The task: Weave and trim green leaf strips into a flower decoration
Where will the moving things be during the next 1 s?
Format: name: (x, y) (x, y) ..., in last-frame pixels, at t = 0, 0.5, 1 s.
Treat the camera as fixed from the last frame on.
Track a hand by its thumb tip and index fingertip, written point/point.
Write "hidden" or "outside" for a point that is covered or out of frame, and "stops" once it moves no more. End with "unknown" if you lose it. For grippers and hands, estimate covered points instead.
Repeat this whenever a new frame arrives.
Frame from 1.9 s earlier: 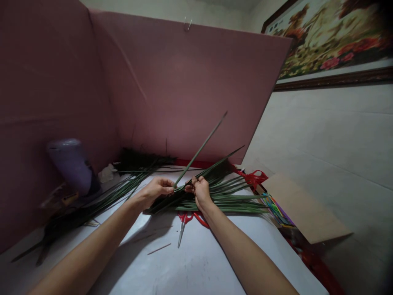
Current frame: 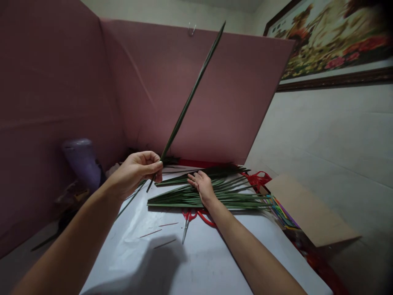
right hand: (192, 173)/(192, 174) (200, 193)/(193, 192) (202, 192)/(196, 191)

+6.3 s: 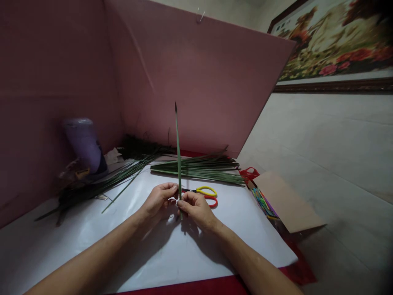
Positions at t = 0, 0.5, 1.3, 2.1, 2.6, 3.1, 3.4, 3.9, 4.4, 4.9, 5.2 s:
single long green leaf strip: (179, 160) (169, 161) (166, 162) (165, 164) (166, 164) (169, 165) (171, 165) (169, 164) stops
scissors with red and yellow handles: (201, 195) (199, 192) (201, 193) (209, 222) (204, 219) (205, 220) (204, 220) (207, 227) (206, 200) (212, 207) (212, 207)
left hand: (181, 188)/(179, 191) (178, 184)/(176, 188) (175, 181)/(173, 183) (177, 184)/(173, 186) (178, 185)/(175, 187) stops
right hand: (177, 201)/(182, 206) (203, 189)/(199, 191) (202, 207)/(196, 188) (204, 232)/(201, 223) (198, 229)/(199, 222) (197, 229)/(199, 224) (196, 233)/(200, 225) (202, 237)/(205, 230) (208, 212)/(207, 214) (141, 289)/outside (145, 289)/outside

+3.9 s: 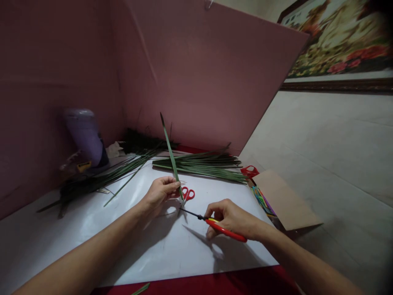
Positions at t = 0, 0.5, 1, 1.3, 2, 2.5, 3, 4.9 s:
single long green leaf strip: (173, 159) (171, 159) (171, 157) (171, 158) (170, 156) (198, 154) (212, 163) hidden
scissors with red and yellow handles: (212, 223) (209, 197) (223, 203) stops
left hand: (184, 183)/(179, 186) (183, 183)/(179, 185) (183, 183)/(179, 185) (183, 183)/(179, 185) (183, 182)/(179, 186) (199, 200)/(194, 201) (177, 170)/(177, 172) unknown
right hand: (206, 233)/(209, 226) (211, 209)/(209, 211) (144, 281)/outside (148, 282)/outside (165, 283)/(168, 279) (199, 195)/(197, 197) (205, 185)/(204, 193) unknown

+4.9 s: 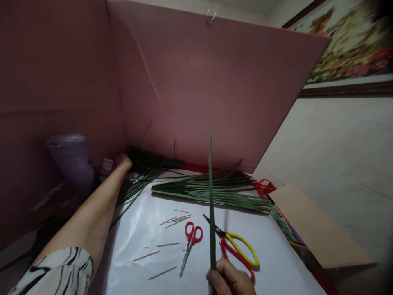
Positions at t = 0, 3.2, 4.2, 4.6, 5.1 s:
single long green leaf strip: hidden (208, 228) (217, 225) hidden (204, 191)

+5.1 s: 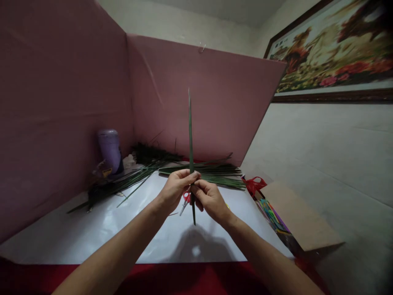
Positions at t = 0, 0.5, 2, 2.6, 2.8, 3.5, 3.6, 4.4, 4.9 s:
single long green leaf strip: (191, 153) (179, 168) (168, 157) (182, 167) (185, 168) (187, 169) (191, 163) (227, 181) (233, 182)
thin wooden toothpick: hidden hidden (171, 213) (190, 205) (191, 205) (193, 199) (197, 196) hidden hidden
left hand: (198, 172)/(200, 177) (184, 178)/(189, 181) (175, 176)/(173, 176) (188, 193)/(188, 192) (190, 196)/(190, 195) (191, 198)/(193, 191) (192, 199)/(194, 191) (194, 201)/(193, 203) (193, 199)/(192, 200)
right hand: (191, 185)/(192, 194) (183, 197)/(183, 204) (176, 215)/(170, 215) (192, 204)/(195, 207) (193, 204)/(195, 206) (196, 201)/(195, 201) (199, 198)/(199, 199) (203, 190)/(206, 195) (205, 189)/(209, 196)

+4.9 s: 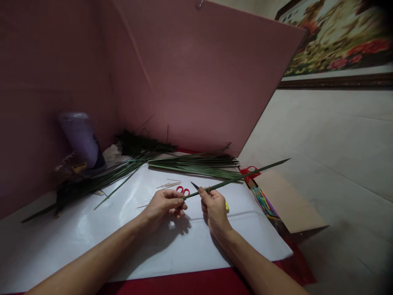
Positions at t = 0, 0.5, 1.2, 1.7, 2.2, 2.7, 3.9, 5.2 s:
single long green leaf strip: (233, 179) (221, 181) (221, 194) (221, 192) (217, 190) (217, 189) (219, 189) (219, 193)
left hand: (186, 200)/(185, 201) (181, 195)/(180, 194) (180, 205)/(185, 204) (183, 203)/(184, 204) (183, 201)/(180, 202) (183, 201)/(181, 201) (185, 203)/(180, 202) (183, 203)/(180, 205)
right hand: (200, 187)/(204, 194) (189, 197)/(192, 205) (193, 201)/(190, 206) (189, 204)/(188, 206) (189, 207)/(186, 207) (189, 206)/(186, 207) (187, 207)/(184, 209) (188, 203)/(189, 206)

